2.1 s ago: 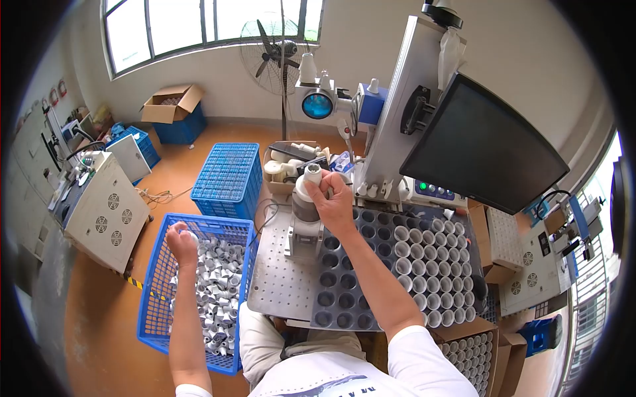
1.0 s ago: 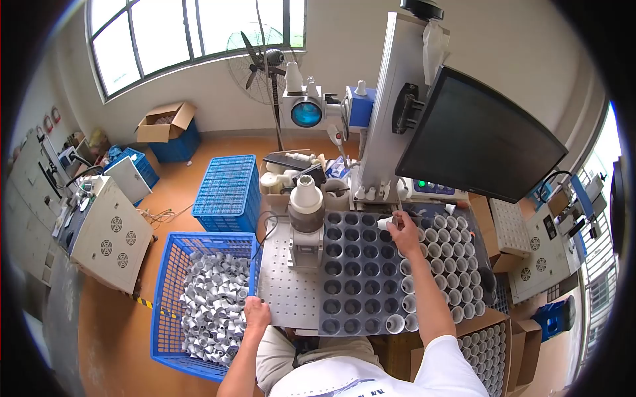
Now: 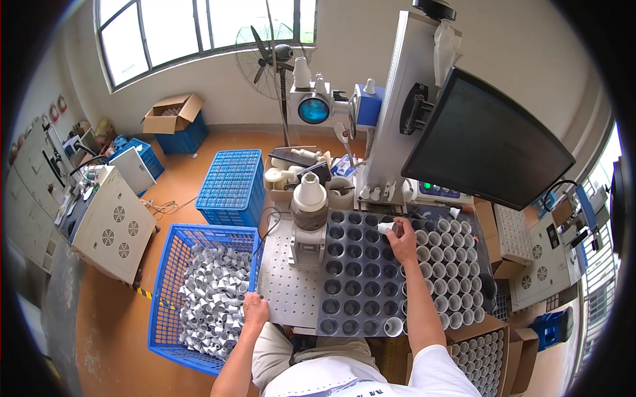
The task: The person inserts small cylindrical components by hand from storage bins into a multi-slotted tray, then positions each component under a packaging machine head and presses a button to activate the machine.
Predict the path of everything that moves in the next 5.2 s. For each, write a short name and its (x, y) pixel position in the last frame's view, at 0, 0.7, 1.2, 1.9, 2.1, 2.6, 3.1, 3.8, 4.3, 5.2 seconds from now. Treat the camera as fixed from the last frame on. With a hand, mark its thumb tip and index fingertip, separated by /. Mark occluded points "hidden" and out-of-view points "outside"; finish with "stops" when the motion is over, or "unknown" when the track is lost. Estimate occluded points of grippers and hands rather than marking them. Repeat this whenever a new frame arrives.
white plastic cone housing: (310, 186) (310, 186) (310, 186) (216, 216) hidden hidden hidden hidden hidden hidden
white plastic cone housing: (388, 228) (413, 214) (404, 211) (310, 187) stops
white plastic cone housing: (418, 240) (418, 240) (418, 240) (418, 240) (418, 240) (400, 226) (387, 217) (376, 225) (375, 225) (383, 211)
left hand: (262, 301)/(258, 301) (241, 269)/(243, 268) (252, 208)/(256, 209) (210, 213)/(220, 209) (228, 271)/(224, 269) (265, 293)/(262, 294) (268, 295)/(264, 295) (267, 296)/(263, 298) (266, 297)/(263, 298) (250, 213)/(255, 208)
right hand: (388, 230)/(396, 221) (411, 218)/(420, 220) (403, 211)/(416, 219) (305, 194)/(323, 199) (304, 195)/(320, 200) (410, 238)/(416, 228) (391, 221)/(398, 212) (372, 230)/(385, 229) (372, 230)/(382, 229) (382, 210)/(389, 215)

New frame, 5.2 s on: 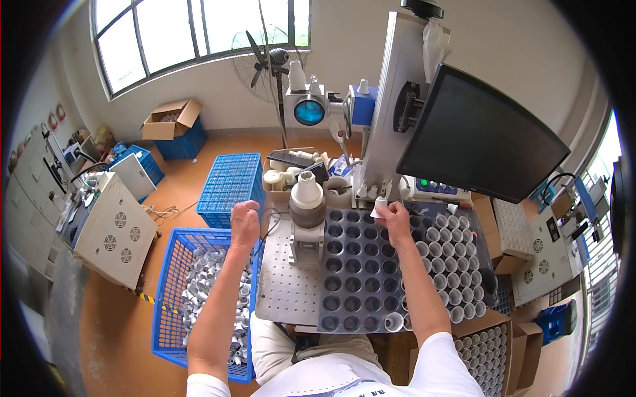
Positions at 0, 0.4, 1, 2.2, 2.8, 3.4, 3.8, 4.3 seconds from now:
white plastic cone housing: (380, 207) (349, 169) (306, 186) stops
white plastic cone housing: (432, 234) (432, 234) (432, 234) (393, 215) (389, 219) (388, 219) (388, 219) (399, 200)
left hand: (249, 213)/(254, 208) (304, 171)/(310, 184) (268, 294)/(264, 290) (274, 293)/(271, 295) (270, 297)/(267, 299) (269, 295)/(267, 297) (265, 293)/(262, 292) (256, 176)/(256, 177)
right hand: (379, 207)/(386, 212) (347, 173)/(360, 178) (312, 200)/(323, 198) (396, 223)/(402, 210) (385, 220)/(397, 222) unknown

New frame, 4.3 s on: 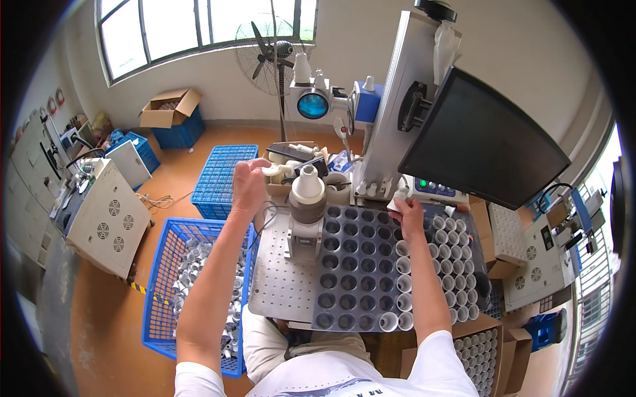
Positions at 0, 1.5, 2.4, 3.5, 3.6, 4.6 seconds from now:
white plastic cone housing: (399, 199) (304, 180) (304, 180) (304, 180) (304, 180) (295, 181)
white plastic cone housing: (402, 248) (403, 239) (373, 222) (373, 223) (373, 223) (327, 171)
left hand: (256, 168)/(256, 169) (260, 291)/(256, 292) (260, 292)/(255, 288) (259, 292)/(254, 289) (259, 292)/(255, 290) (285, 171)/(295, 180)
right hand: (396, 199)/(400, 203) (399, 244)/(407, 233) (370, 229)/(382, 227) (370, 229)/(383, 229) (370, 229)/(383, 229) (325, 180)/(342, 182)

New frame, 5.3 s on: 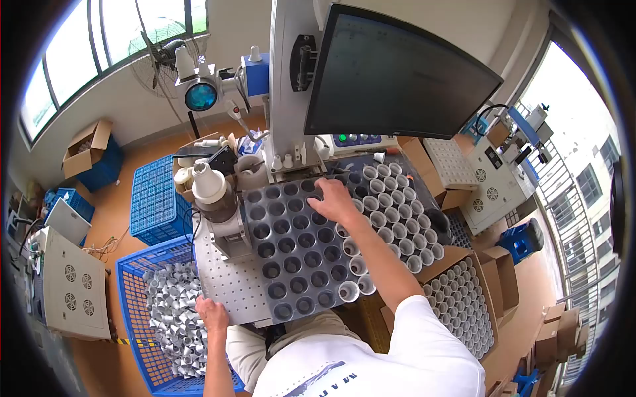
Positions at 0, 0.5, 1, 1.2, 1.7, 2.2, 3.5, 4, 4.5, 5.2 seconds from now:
white plastic cone housing: (206, 178) (206, 178) (206, 178) (206, 178) (206, 178) (206, 178) (188, 183) hidden hidden hidden
white plastic cone housing: (352, 204) (350, 202) (287, 205) (287, 204) (288, 203) (288, 204) (224, 163) (207, 177) stops
white plastic cone housing: (356, 206) (356, 206) (356, 206) (356, 206) (356, 206) (356, 206) (356, 206) (356, 206) (370, 203) (322, 188)
left hand: (218, 305)/(214, 303) (219, 304)/(216, 305) (219, 304)/(210, 301) (218, 305)/(210, 300) (218, 305)/(210, 302) (218, 305)/(212, 303) (166, 180)/(182, 183) (209, 302)/(203, 297) (215, 303)/(210, 301) (217, 303)/(211, 299)
right hand: (313, 203)/(320, 188) (345, 208)/(351, 192) (284, 212)/(295, 202) (285, 212)/(296, 202) (284, 212)/(296, 203) (284, 212)/(296, 203) (216, 177)/(234, 171) (230, 200)/(242, 190) (367, 209)/(370, 194) (320, 194)/(333, 188)

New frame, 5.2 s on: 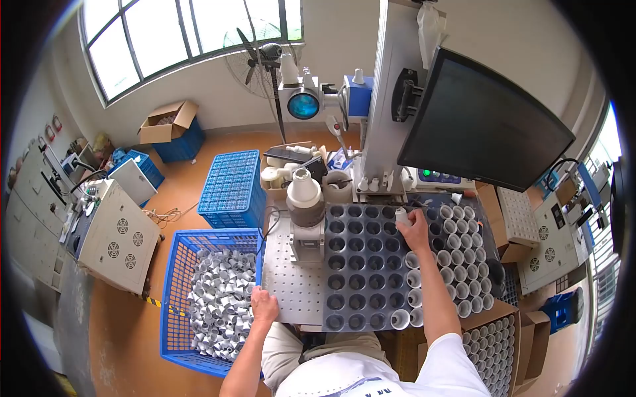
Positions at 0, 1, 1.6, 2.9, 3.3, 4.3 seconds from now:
white plastic cone housing: (402, 217) (402, 217) (402, 217) (300, 183) stops
white plastic cone housing: (412, 260) (412, 260) (412, 260) (412, 260) (405, 249) (389, 223)
left hand: (270, 298)/(266, 293) (269, 298)/(265, 293) (269, 299)/(265, 294) (214, 278)/(212, 275) (270, 296)/(265, 294) (275, 297)/(269, 296)
right hand: (399, 223)/(411, 219) (398, 224)/(411, 220) (398, 224)/(412, 221) (306, 201)/(319, 194) (402, 268)/(411, 253) (386, 229)/(397, 221)

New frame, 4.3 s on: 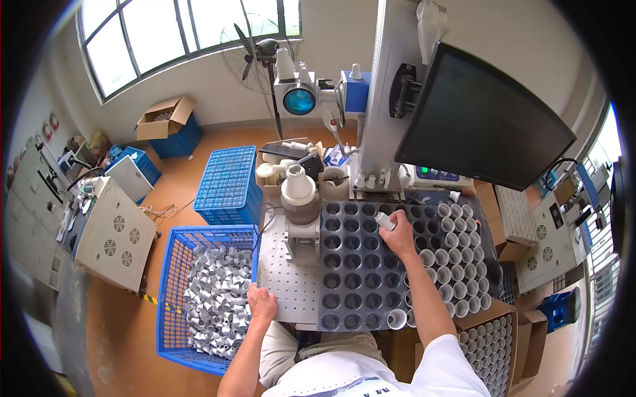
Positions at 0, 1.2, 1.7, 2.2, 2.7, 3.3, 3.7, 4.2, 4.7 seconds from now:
white plastic cone housing: (296, 179) (296, 179) (296, 179) (296, 179) (245, 187) hidden hidden hidden hidden
white plastic cone housing: (386, 221) hidden hidden hidden (298, 180) stops
white plastic cone housing: (427, 257) (427, 257) (427, 257) (427, 257) (427, 257) (427, 257) (430, 244) (391, 225) (391, 225)

